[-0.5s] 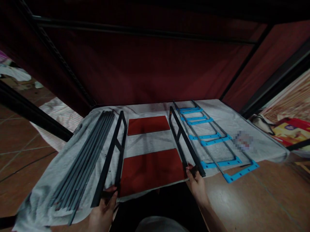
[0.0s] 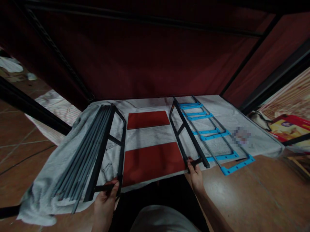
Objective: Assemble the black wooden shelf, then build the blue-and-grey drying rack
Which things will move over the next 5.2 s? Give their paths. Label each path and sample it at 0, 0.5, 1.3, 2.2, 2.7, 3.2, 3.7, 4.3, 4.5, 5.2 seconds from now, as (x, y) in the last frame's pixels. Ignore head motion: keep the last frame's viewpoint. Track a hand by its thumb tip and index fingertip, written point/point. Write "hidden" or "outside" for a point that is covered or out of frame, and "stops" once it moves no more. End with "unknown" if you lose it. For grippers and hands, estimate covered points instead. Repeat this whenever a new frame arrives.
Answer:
black metal side frame: (186, 131) (186, 131) (186, 132) (182, 132) stops
large red-brown wooden board: (153, 162) (153, 162) (156, 162) (153, 174) (155, 182) (167, 174) (175, 172) (174, 172) (164, 173) (163, 177)
left hand: (120, 182)/(117, 183) (119, 191)/(114, 188) (153, 151)/(150, 148) (157, 165)/(156, 161) (180, 164)/(192, 151) (185, 162)/(195, 153) (181, 162)/(191, 150) (181, 162)/(192, 151) (183, 163)/(193, 152) (184, 163)/(194, 151)
right hand: (189, 163)/(187, 160) (190, 165)/(189, 162) (190, 165)/(188, 162) (188, 164)/(185, 167) (188, 166)/(185, 160) (191, 169)/(184, 159) (190, 165)/(190, 168) (189, 162)/(189, 166) (189, 163)/(189, 168) (189, 163)/(188, 166)

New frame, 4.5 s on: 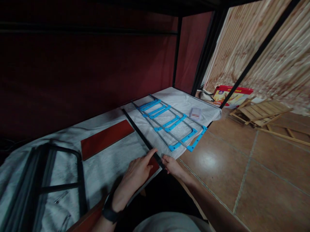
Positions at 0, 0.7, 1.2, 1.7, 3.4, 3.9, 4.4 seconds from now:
black metal side frame: (143, 137) (143, 138) (143, 139) (142, 139) (135, 140) stops
large red-brown wooden board: (115, 197) (110, 206) (107, 207) (108, 202) (131, 191) (128, 193) (125, 196)
left hand: (149, 168)/(156, 151) (150, 167)/(156, 150) (150, 166)/(156, 149) (148, 166)/(155, 149) (157, 164)/(162, 156) unknown
right hand: (161, 161)/(163, 166) (161, 161)/(161, 164) (160, 162)/(160, 165) (160, 160)/(160, 164) (82, 201)/(92, 199) (67, 228)/outside (107, 164)/(108, 171)

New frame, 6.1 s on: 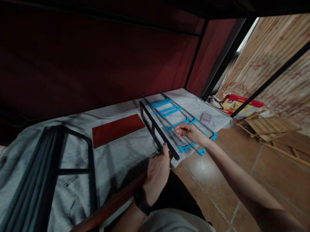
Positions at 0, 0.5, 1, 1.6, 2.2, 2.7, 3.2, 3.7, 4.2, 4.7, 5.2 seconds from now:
black metal side frame: (156, 131) (161, 133) (162, 132) (162, 129) (161, 128) (164, 128) (164, 128) (161, 129) (161, 130) stops
large red-brown wooden board: (125, 196) (130, 194) (138, 185) (150, 171) (161, 166) (165, 163) (165, 167) (149, 178) (137, 188) (132, 190) (135, 185)
small metal screw: (174, 130) (178, 150) (178, 148) (178, 148) (178, 146) (177, 149) (180, 149) hidden hidden hidden hidden
left hand: (165, 157)/(166, 146) (168, 158)/(167, 151) (167, 158)/(167, 151) (165, 157)/(166, 152) (165, 157)/(164, 152) (168, 156)/(162, 144) (165, 156)/(164, 145) (167, 159)/(164, 152) (167, 159)/(167, 155) stops
right hand: (175, 131)/(174, 132) (181, 149)/(177, 151) (180, 147)/(177, 150) (183, 149)/(179, 150) (182, 149)/(180, 151) (183, 152)/(179, 152) (185, 151)/(180, 150) (180, 148)/(178, 149) (175, 148)/(173, 152) (174, 148)/(173, 152) (177, 149)/(172, 153)

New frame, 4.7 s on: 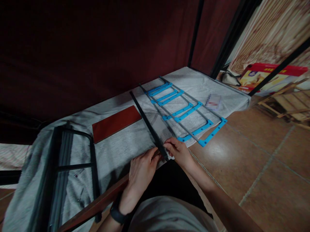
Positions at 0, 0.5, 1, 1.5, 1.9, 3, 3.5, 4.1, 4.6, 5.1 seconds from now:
large red-brown wooden board: (115, 191) (120, 185) (130, 170) (129, 173) (129, 178) (127, 180) (125, 182) (124, 182) (121, 184) (111, 195)
right hand: (164, 144)/(164, 148) (166, 146)/(163, 149) (166, 144)/(165, 147) (163, 145)/(165, 149) (164, 147)/(165, 150) (162, 144)/(169, 153) (163, 144)/(168, 152) stops

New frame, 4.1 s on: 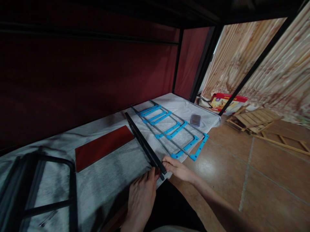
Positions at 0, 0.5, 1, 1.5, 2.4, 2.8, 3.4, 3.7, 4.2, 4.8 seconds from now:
black metal side frame: (145, 144) (144, 144) (142, 145) (138, 149) (138, 149) (140, 145) (139, 147) stops
large red-brown wooden board: (123, 211) (121, 214) outside (118, 224) (116, 226) (112, 230) (114, 229) (116, 226) stops
left hand: (154, 176)/(157, 171) (153, 175)/(156, 171) (155, 178)/(157, 172) (153, 182)/(156, 177) stops

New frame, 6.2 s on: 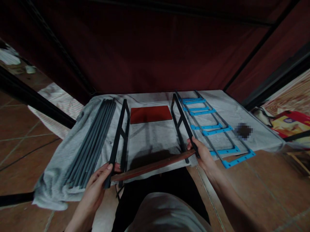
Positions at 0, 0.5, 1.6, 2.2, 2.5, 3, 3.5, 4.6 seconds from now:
black metal side frame: (121, 140) (121, 138) (116, 141) (117, 142) (118, 139) (115, 144) stops
large red-brown wooden board: (155, 166) (158, 163) (155, 165) (155, 168) (154, 170) (151, 171) (150, 172) (144, 174)
left hand: (112, 167)/(115, 168) (115, 158)/(118, 160) (107, 163)/(116, 164) (103, 166)/(116, 163) (109, 170)/(112, 161) (106, 171)/(110, 167) (103, 168)/(106, 168) (97, 185)/(106, 177)

